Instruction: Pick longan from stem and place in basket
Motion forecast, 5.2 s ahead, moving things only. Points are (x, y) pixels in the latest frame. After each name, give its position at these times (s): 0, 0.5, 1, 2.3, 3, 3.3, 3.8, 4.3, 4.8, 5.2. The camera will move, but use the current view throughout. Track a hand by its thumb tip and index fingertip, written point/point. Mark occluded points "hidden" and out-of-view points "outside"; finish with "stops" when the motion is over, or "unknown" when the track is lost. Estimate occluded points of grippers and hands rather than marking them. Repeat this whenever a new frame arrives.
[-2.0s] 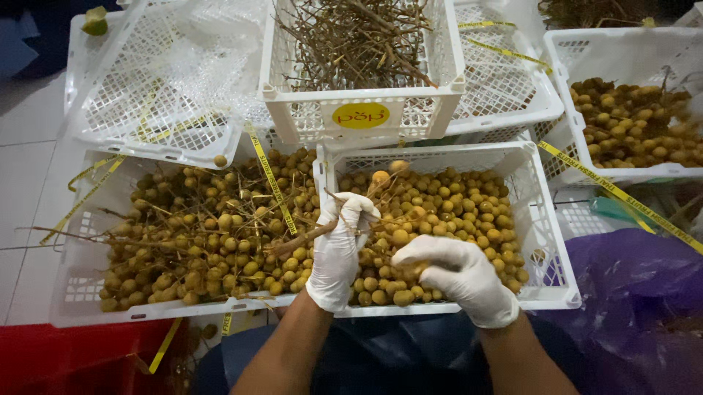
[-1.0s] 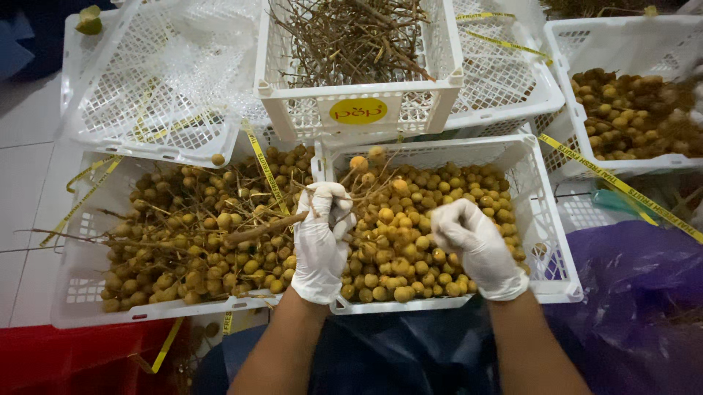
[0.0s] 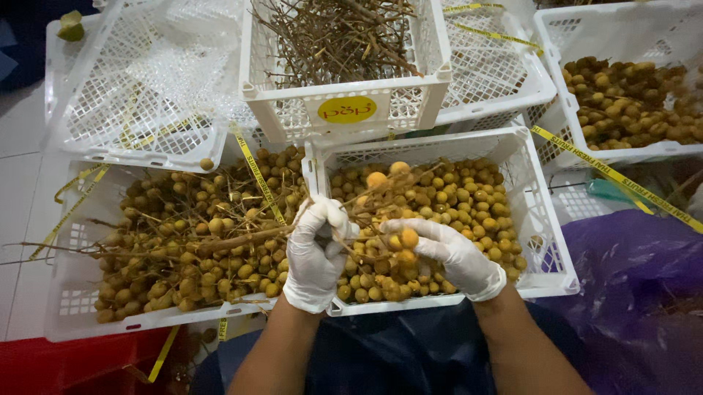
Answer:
thick longan branch with fruit: (341, 219) (357, 228) (344, 218) (338, 215) (331, 214) (328, 215) (325, 216) (333, 216) (334, 217) (328, 218)
left hand: (333, 208)/(333, 222) (354, 214)/(360, 225) (329, 203)/(337, 218) (322, 201)/(324, 218) (315, 197)/(314, 202) (305, 197)/(305, 201) (299, 196)/(298, 199) (313, 199)/(311, 204) (319, 200)/(318, 207) (309, 199)/(309, 218)
right hand: (406, 241)/(388, 220) (390, 253)/(380, 254) (405, 268)/(389, 242) (431, 229)/(415, 209) (384, 263)/(377, 234) (377, 271)/(369, 234) (374, 268)/(361, 229) (358, 274)/(352, 260) (352, 277)/(348, 267) (410, 240)/(399, 218)

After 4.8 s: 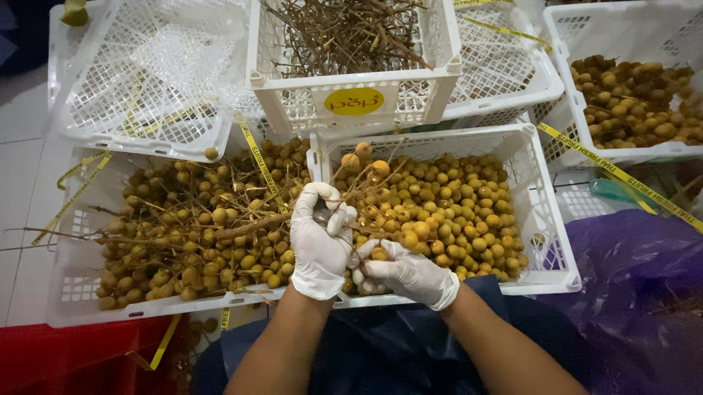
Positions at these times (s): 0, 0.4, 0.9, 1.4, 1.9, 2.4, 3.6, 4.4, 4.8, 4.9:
thick longan branch with fruit: (341, 208) (335, 209) (334, 214) (327, 234) (243, 227) outside outside hidden hidden hidden
slender longan branch with fruit: hidden hidden hidden hidden hidden hidden hidden (73, 212) (302, 232) (322, 232)
left hand: (326, 191)/(325, 198) (316, 190)/(316, 209) (310, 201)/(312, 227) (286, 208)/(284, 246) (215, 172)/(222, 190) outside outside (61, 163)/(86, 161) (264, 185)/(298, 179) (284, 190)/(314, 182)
right hand: (356, 270)/(353, 259) (415, 234)/(404, 212) (439, 198)/(433, 187) (437, 193)/(434, 183) (432, 194)/(431, 185) (426, 201)/(424, 195) (436, 201)/(433, 195) (424, 196)/(421, 184) (401, 223)/(379, 212) (388, 234)/(358, 220)

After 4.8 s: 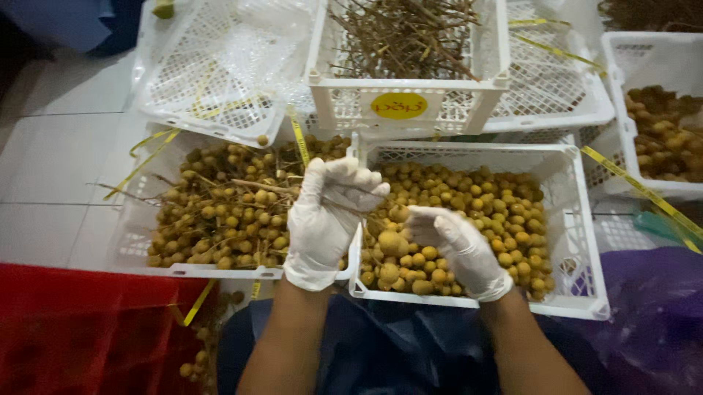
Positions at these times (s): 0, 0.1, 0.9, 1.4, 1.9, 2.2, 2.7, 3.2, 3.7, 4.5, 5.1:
slender longan branch with fruit: (343, 211) (359, 215) (372, 223) (375, 221) (366, 218) (364, 221) (359, 220) (360, 217) (365, 215) (353, 209) (356, 205)
left hand: (315, 165)/(346, 162) (330, 173)/(359, 169) (392, 203)/(399, 206) (404, 204)/(409, 208) (372, 188)/(379, 197) (343, 175)/(355, 197) (337, 177)/(353, 200) (349, 177)/(365, 201) (364, 180)/(381, 199) (331, 174)/(353, 188) (330, 172)/(349, 189)
right hand: (434, 219)/(413, 207) (421, 226)/(393, 211) (410, 245)/(400, 225) (410, 233)/(404, 224) (419, 235)/(414, 227) (405, 263)/(392, 234) (407, 249)/(398, 245) (414, 241)/(404, 210) (425, 224)/(410, 211) (397, 241)/(398, 230) (403, 240)/(399, 240)

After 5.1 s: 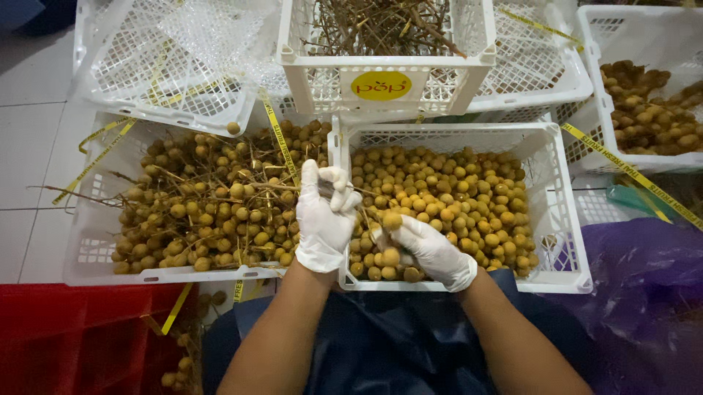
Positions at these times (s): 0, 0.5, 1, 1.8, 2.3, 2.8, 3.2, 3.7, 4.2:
slender longan branch with fruit: (338, 195) (336, 195) (336, 197) (309, 194) (294, 193) hidden hidden hidden hidden
single round longan: hidden hidden hidden (363, 323) (363, 323) (363, 323) (363, 323) (376, 290) (390, 251)
left hand: (309, 161)/(331, 179) (306, 161)/(325, 177) (317, 164)/(346, 182) (296, 164)/(334, 175) (279, 164)/(311, 173) outside (360, 163)/(343, 166) (364, 334)/(365, 332) (386, 278)/(388, 262)
right hand: (390, 229)/(385, 229) (397, 249)/(383, 202) (384, 232)/(387, 221) (367, 251)/(382, 231) (390, 261)/(391, 238) (452, 180)/(447, 172) (448, 182)/(443, 175) (442, 187)/(436, 183) (433, 186)/(432, 181)

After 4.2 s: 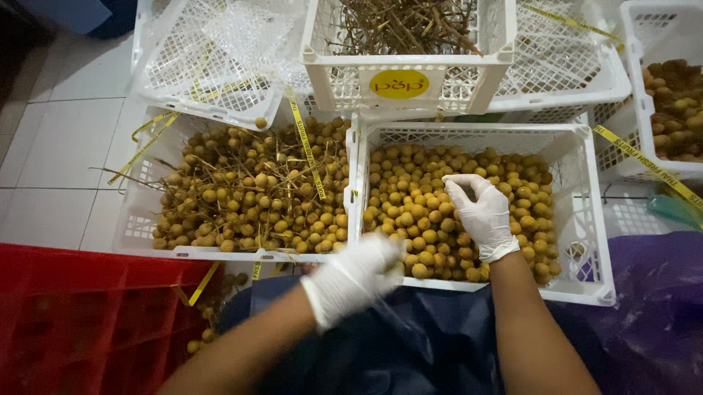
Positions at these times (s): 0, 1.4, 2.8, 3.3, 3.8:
small longan sprig with a few fruits: hidden (257, 172) (375, 190) (399, 196) (400, 195)
left hand: (391, 271)/(395, 256) (246, 164)/(255, 157) (377, 175)/(379, 159) (403, 189)/(401, 171) (396, 182)/(394, 177)
right hand: (448, 186)/(447, 181) (440, 190)/(439, 183) (491, 187)/(472, 174) (450, 216)/(432, 201) (477, 189)/(473, 174)

